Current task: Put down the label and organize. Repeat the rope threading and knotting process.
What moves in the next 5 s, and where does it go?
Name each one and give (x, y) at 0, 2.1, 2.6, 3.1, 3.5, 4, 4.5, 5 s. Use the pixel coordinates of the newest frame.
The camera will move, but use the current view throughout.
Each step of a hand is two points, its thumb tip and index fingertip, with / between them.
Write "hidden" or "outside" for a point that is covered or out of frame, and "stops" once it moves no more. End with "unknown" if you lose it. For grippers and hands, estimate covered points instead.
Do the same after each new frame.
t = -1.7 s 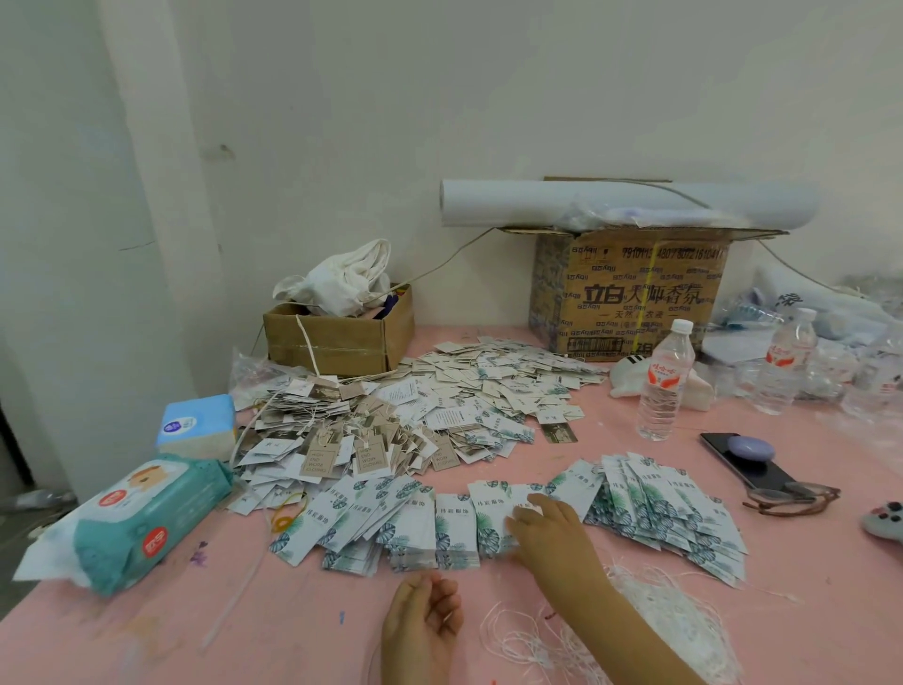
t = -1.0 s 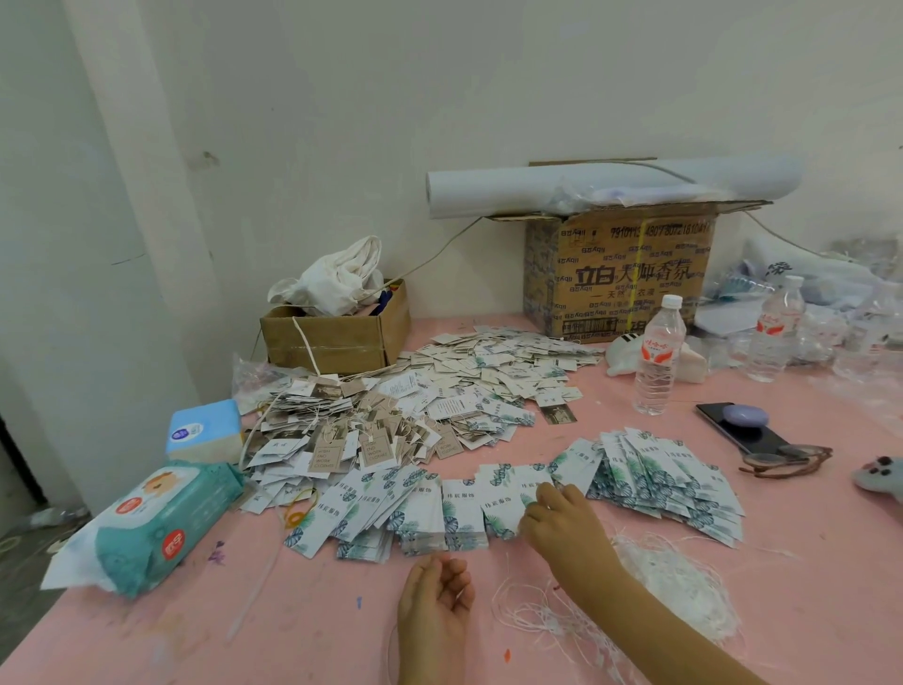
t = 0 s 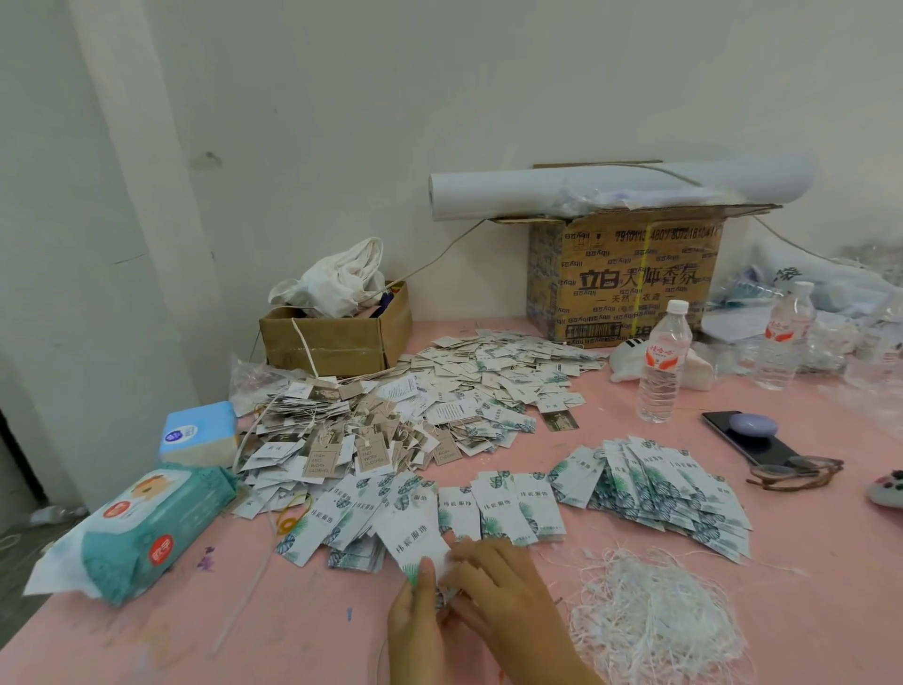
white leaf-print paper tag: (415, 540) (449, 562) (486, 598) (462, 590) (459, 598) (457, 596) (470, 602) (478, 604)
thin white tag string: hidden hidden hidden hidden (520, 612) (500, 570) stops
right hand: (445, 590)/(449, 578) (458, 575)/(459, 529) (492, 552)/(481, 523) (499, 553)/(489, 544) (505, 636)/(511, 606) (500, 567)/(511, 575) (494, 554)/(503, 566) (490, 555)/(485, 557)

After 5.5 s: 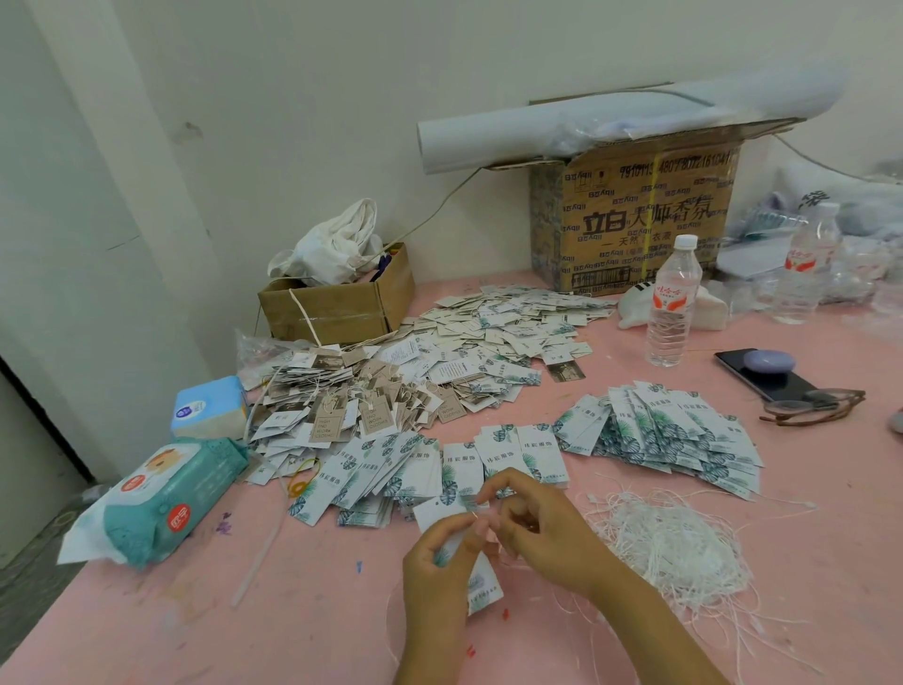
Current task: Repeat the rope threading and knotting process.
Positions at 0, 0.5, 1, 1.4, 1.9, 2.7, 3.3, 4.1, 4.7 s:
white leaf-print paper tag: (459, 552) (444, 558) (454, 551) (452, 549) (457, 552) (468, 552) (481, 555) stops
thin white tag string: (488, 520) (474, 515) (484, 509) (472, 516) (468, 515) (497, 497) stops
left hand: (492, 524)/(486, 517) (439, 513)/(446, 509) (476, 520)/(472, 512) (473, 521)/(468, 515) (476, 520)/(482, 524) (467, 533)/(427, 473) (485, 538)/(482, 497) stops
right hand: (484, 512)/(479, 502) (522, 504)/(503, 504) (492, 503)/(493, 493) (474, 517)/(483, 518) (466, 515)/(465, 505) (487, 497)/(489, 500) (486, 504)/(483, 499) (484, 513)/(485, 508) (488, 501)/(490, 500)

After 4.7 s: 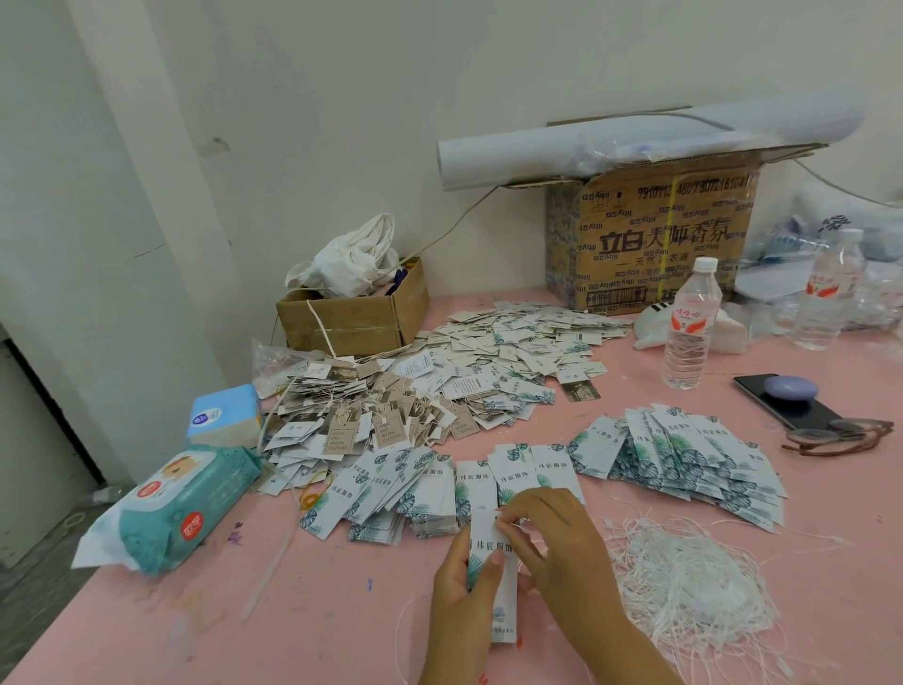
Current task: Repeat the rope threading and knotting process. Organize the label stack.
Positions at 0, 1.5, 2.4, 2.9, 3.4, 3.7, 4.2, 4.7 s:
white leaf-print paper tag: (494, 572) (495, 572) (499, 570) (502, 576) (512, 587) (512, 604) (512, 602) (489, 599)
thin white tag string: (514, 523) (512, 525) (515, 517) (540, 522) (536, 524) (528, 535) (504, 533) (497, 529)
left hand: (502, 555)/(500, 518) (502, 551)/(498, 516) (511, 551)/(509, 517) (513, 558)/(513, 513) (500, 550)/(516, 533) (515, 554)/(518, 540) (501, 549)/(506, 548) (424, 536)/(434, 543)
right hand: (503, 522)/(505, 522) (503, 535)/(507, 527) (505, 527)/(503, 522) (504, 518)/(513, 535) (511, 527)/(524, 537) (498, 541)/(517, 548) (499, 531)/(506, 546) (535, 500)/(527, 497)

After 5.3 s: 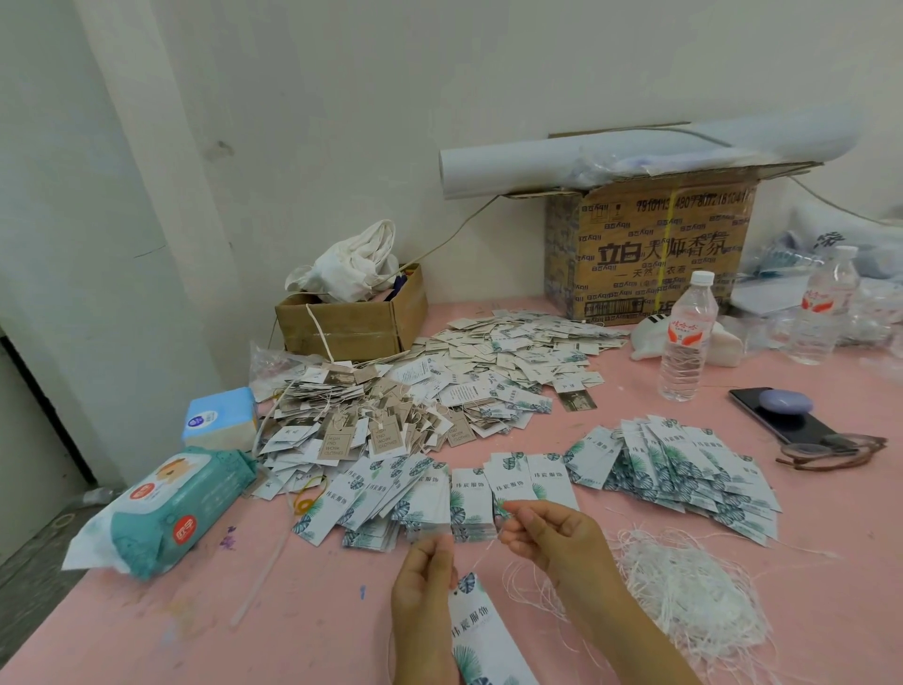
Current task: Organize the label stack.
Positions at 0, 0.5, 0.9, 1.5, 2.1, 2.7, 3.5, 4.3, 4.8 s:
white leaf-print paper tag: (487, 638) (492, 644) (492, 642) (493, 643) (487, 636) (465, 589) (627, 455) (660, 445) (660, 445)
thin white tag string: (480, 552) (484, 548) (481, 546) (480, 561) (455, 556) (398, 552) hidden hidden hidden
left hand: (446, 538)/(458, 546) (490, 547)/(490, 545) (486, 546)/(486, 545) (487, 555)/(484, 553) (447, 542)/(462, 557) (375, 539)/(398, 517) (455, 556)/(471, 555) (458, 561)/(476, 561) (451, 537)/(478, 531)
right hand: (517, 515)/(502, 507) (484, 542)/(489, 535) (479, 540)/(480, 542) (474, 541)/(471, 548) (459, 555)/(461, 529) (480, 572)/(463, 554) (637, 482)/(648, 461) (532, 529)/(526, 481) (533, 499)/(531, 488)

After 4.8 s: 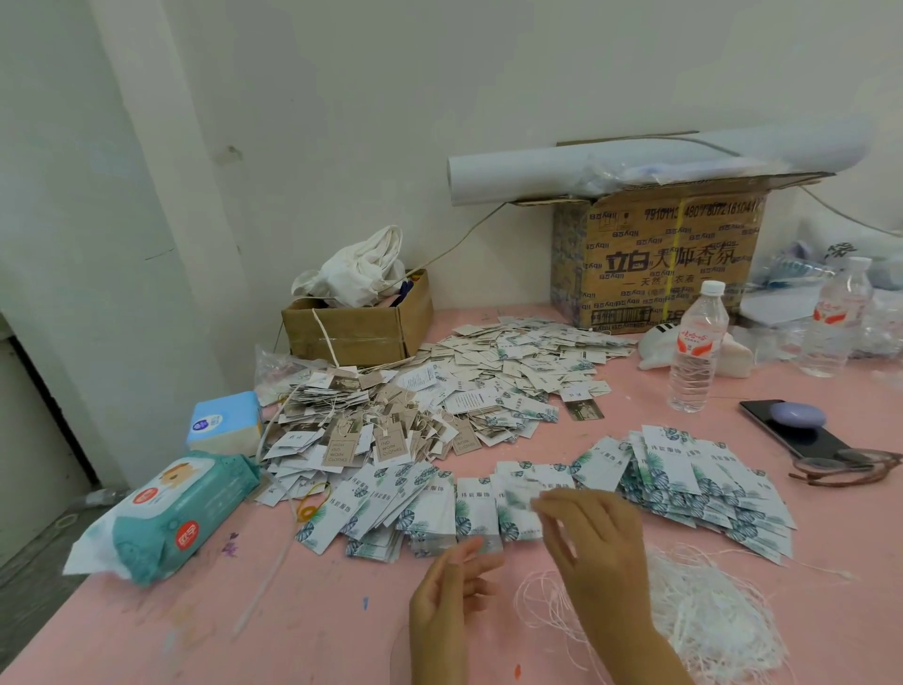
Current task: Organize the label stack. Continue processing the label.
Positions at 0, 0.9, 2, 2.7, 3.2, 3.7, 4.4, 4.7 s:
white leaf-print paper tag: (545, 504) (440, 549) (448, 551) (477, 563) (482, 574) (479, 584) (466, 581) (468, 581)
thin white tag string: hidden hidden (537, 590) (516, 567) (484, 580) (540, 538) (494, 562) (498, 553)
left hand: (456, 549)/(484, 544) (442, 559)/(444, 539) (464, 560)/(440, 533) (522, 580)/(515, 553) (500, 590)/(513, 574) (512, 576)/(512, 573) (487, 566)/(493, 573) (470, 563)/(492, 563)
right hand: (541, 512)/(539, 500) (498, 582)/(485, 545) (509, 575)/(510, 549) (509, 555)/(521, 589) (481, 565)/(480, 575) (592, 488)/(554, 476) (483, 572)/(472, 556) (493, 556)/(493, 554)

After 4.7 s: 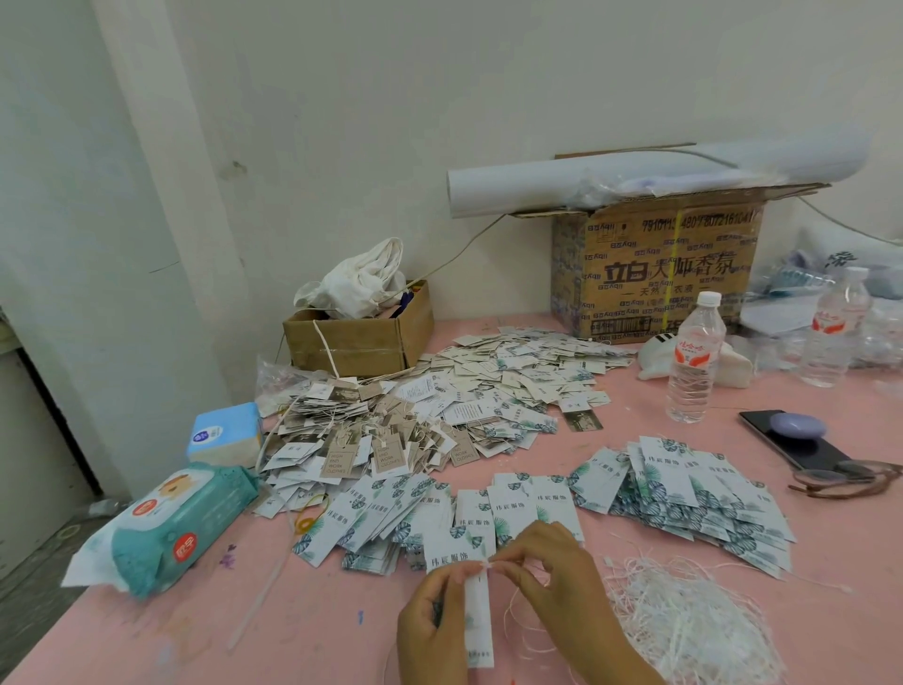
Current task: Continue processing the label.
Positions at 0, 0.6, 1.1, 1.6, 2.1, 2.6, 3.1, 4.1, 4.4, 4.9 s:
white leaf-print paper tag: (463, 595) (492, 603) (483, 611) (481, 612) (480, 610) (484, 593) (484, 590) (471, 585) (477, 586) (480, 589)
thin white tag string: (492, 566) (499, 565) (495, 575) (524, 538) (522, 538) (513, 558) (511, 567) (502, 591) (502, 595) (504, 609)
left hand: (465, 576)/(487, 576) (502, 597)/(490, 562) (496, 605)/(493, 553) (491, 603)/(489, 552) (495, 602)/(496, 552) (497, 592)/(507, 563) (495, 580)/(516, 542) (484, 574)/(498, 539) (488, 580)/(504, 545) (488, 586)/(502, 541)
right hand: (488, 569)/(487, 567) (497, 558)/(484, 556) (484, 575)/(474, 567) (510, 534)/(506, 538) (503, 537)/(500, 529) (502, 555)/(509, 573) (504, 547)/(514, 571) (495, 553)/(491, 576) (496, 554)/(494, 579) (502, 559)/(500, 582)

